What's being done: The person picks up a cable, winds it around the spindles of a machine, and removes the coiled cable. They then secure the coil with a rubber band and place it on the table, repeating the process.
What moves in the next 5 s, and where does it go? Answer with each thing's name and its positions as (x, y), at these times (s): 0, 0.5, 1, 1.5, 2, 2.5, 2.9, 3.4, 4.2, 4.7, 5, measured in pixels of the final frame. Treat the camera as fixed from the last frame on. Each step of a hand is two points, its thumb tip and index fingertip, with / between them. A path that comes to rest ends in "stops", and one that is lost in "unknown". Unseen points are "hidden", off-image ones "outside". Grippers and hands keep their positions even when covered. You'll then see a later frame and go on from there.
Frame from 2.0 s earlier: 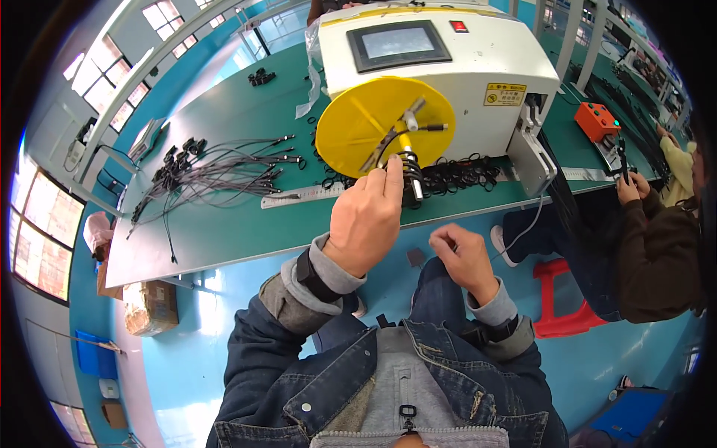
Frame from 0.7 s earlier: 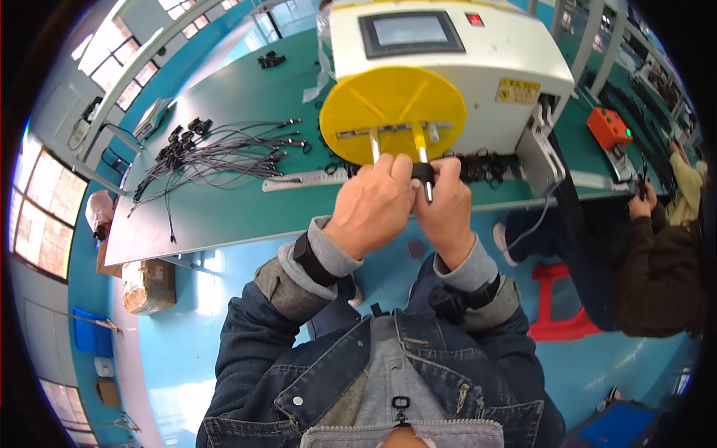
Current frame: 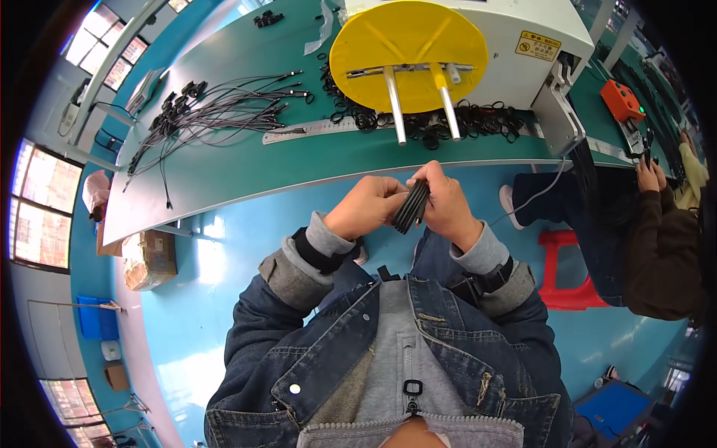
black cable: (411, 206) (407, 205) (412, 218) (410, 227) (405, 218) (385, 191) (381, 201) (397, 213) (394, 221) (381, 220) (381, 221)
black rubber band: hidden hidden hidden hidden (476, 131) (412, 197) (410, 208) (394, 209) hidden hidden hidden
left hand: (410, 190)/(414, 205) (427, 204)/(418, 219) (417, 237)/(413, 211) (421, 246)/(420, 241) (420, 234)/(418, 230) (405, 198)/(409, 196) (400, 215)/(401, 212) (411, 236)/(411, 229) (398, 228)/(393, 187) (359, 189)/(405, 213) (370, 205)/(399, 217)
right hand: (410, 190)/(418, 178) (409, 197)/(416, 182) (408, 216)/(418, 202) (410, 227)/(413, 214) (475, 134)/(477, 128) (418, 195)/(421, 201) (417, 203)/(411, 207) (406, 225)/(390, 194) (398, 226)/(394, 209) (391, 182)/(390, 194) (385, 198)/(390, 203)

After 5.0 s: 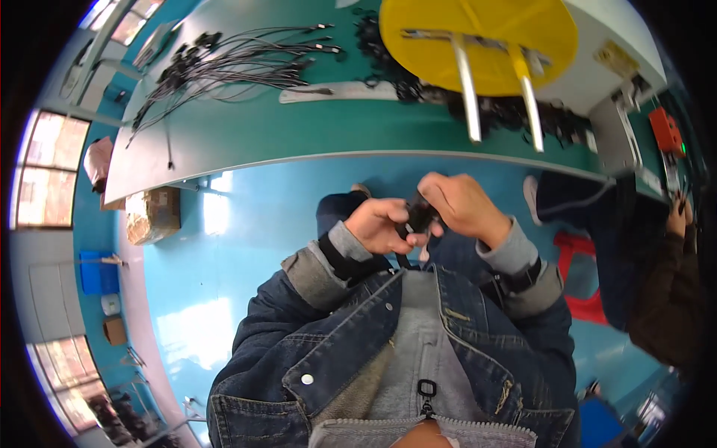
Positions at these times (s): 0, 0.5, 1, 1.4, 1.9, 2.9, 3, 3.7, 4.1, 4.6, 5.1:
black cable: (418, 216) (388, 195) hidden hidden hidden hidden hidden hidden hidden hidden hidden
black cable: hidden hidden (242, 103) (243, 118) (291, 156) (437, 69) (438, 69) (485, 92) (504, 102) (519, 106) (508, 98)
left hand: (409, 197)/(438, 216) (398, 206)/(396, 202) (277, 100)/(269, 93) (293, 129)/(298, 118) (481, 299)/(501, 285) (437, 77)/(441, 68) (436, 78)/(441, 68) (433, 111)/(438, 84) (470, 124)/(491, 84) (509, 120)/(525, 75) (503, 115)/(488, 52)
right hand: (427, 192)/(430, 196) (432, 208)/(430, 205) (445, 222)/(447, 218) (442, 202)/(442, 182) (542, 213)/(549, 196) (521, 155)/(529, 156) (519, 164)/(527, 164) (488, 210)/(492, 210) (490, 212)/(495, 210) (513, 145)/(538, 120) (497, 136)/(527, 72)

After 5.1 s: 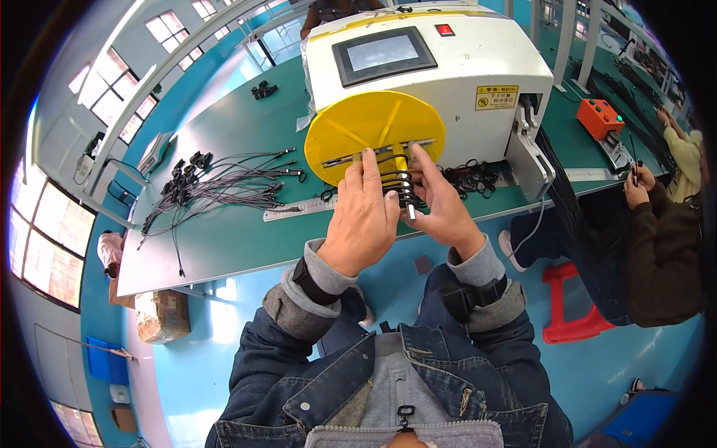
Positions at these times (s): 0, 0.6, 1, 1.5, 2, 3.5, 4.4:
black cable: (395, 183) (403, 195) (408, 232) (376, 272) (385, 272) (398, 280) (306, 282)
black rubber band: hidden hidden hidden hidden hidden (456, 209) (376, 277)
left hand: (392, 197)/(369, 156) (398, 205)/(388, 200) (405, 236)/(398, 229) (368, 243)/(389, 251) (393, 267)/(394, 278) (411, 297)/(407, 291) (368, 278)/(370, 279)
right hand: (397, 213)/(411, 152) (400, 200)/(412, 192) (402, 236)/(420, 226) (393, 259)/(392, 243) (393, 263)/(400, 251) (454, 204)/(464, 199) (377, 283)/(377, 288)

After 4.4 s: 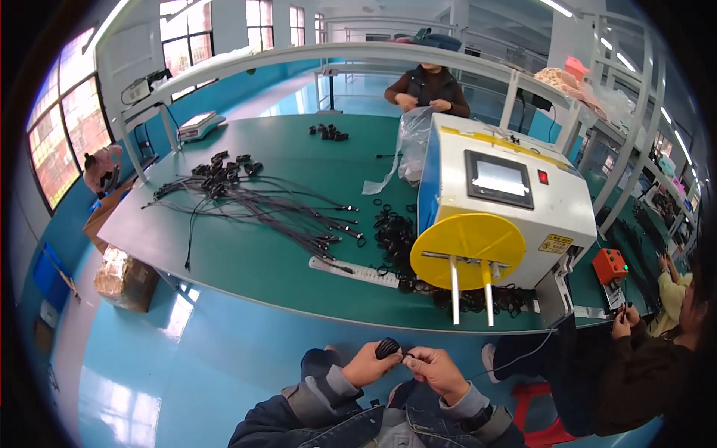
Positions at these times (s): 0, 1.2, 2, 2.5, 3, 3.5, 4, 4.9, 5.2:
black cable: (387, 348) (386, 345) (380, 361) (352, 355) (232, 166) (232, 166) hidden hidden hidden
black cable: hidden hidden hidden hidden hidden (248, 207) (227, 283) (415, 345) (451, 278)
left hand: (401, 356)/(400, 356) (397, 359)/(394, 338) (398, 388)/(403, 366) (391, 373)/(385, 368) (253, 200)/(244, 195) (251, 204)/(247, 206) (231, 286)/(236, 283) (422, 353)/(433, 344) (447, 283)/(446, 278)
right hand: (408, 362)/(406, 367) (388, 352)/(385, 331) (387, 357)/(399, 352) (368, 363)/(382, 354) (403, 374)/(409, 371) (401, 365)/(407, 362) (390, 356)/(392, 331) (491, 343)/(496, 334) (483, 292)/(488, 287)

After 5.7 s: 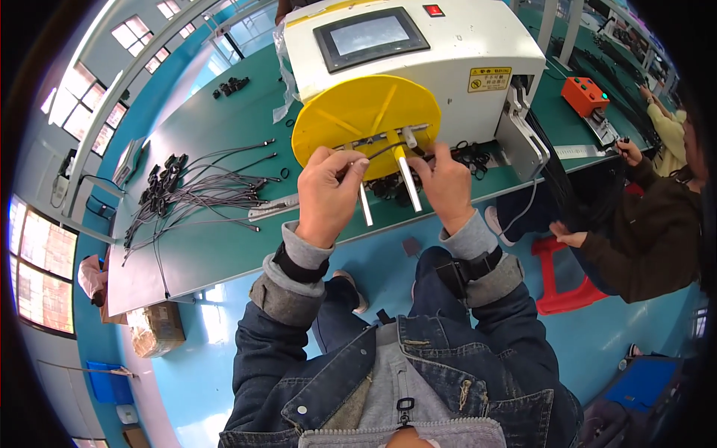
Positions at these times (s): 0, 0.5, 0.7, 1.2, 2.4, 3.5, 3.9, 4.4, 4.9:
black cable: (372, 157) (348, 165) (350, 164) (370, 168) (391, 174) (391, 170) (397, 173) (410, 172) (403, 177)
left hand: (361, 168)/(359, 161) (340, 175)/(340, 166) (342, 179)/(338, 165) (340, 199)/(337, 181) (392, 200)/(389, 181) (380, 186)/(362, 145) (392, 195)/(381, 181) (405, 198)/(389, 184) (395, 199)/(383, 185)
right hand: (413, 160)/(424, 160) (438, 238)/(442, 236) (436, 248)/(441, 245) unknown

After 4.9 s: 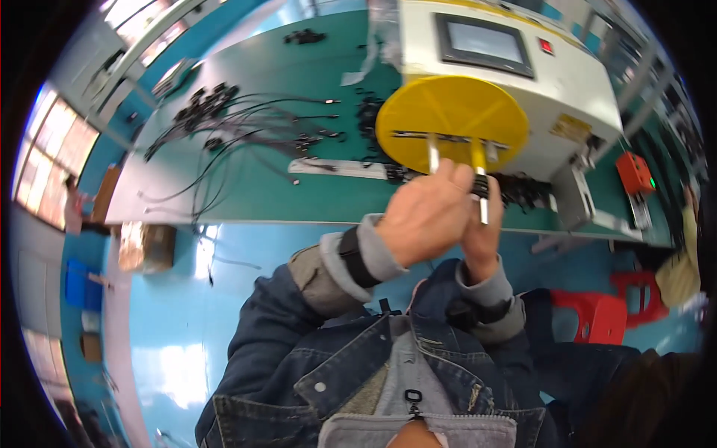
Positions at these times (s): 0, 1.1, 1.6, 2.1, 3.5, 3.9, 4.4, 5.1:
black cable: (478, 186) (415, 255) (430, 259) (418, 263) (419, 259) (422, 251) (428, 237) (417, 253)
black rubber band: hidden hidden hidden hidden hidden (505, 208) (447, 245) (439, 255)
left hand: (465, 204)/(460, 186) (424, 231)/(419, 254) (447, 269)/(440, 274) (423, 285)/(411, 284) (426, 276)/(432, 267) (434, 265)/(437, 258) (443, 250)/(449, 243) (424, 270)/(423, 253)
right hand: (468, 190)/(469, 182) (425, 240)/(425, 240) (423, 255)/(427, 248) (417, 265)/(418, 255) (419, 279)/(440, 232) (508, 206)/(514, 199) (454, 242)/(449, 247) (435, 273)/(438, 248)

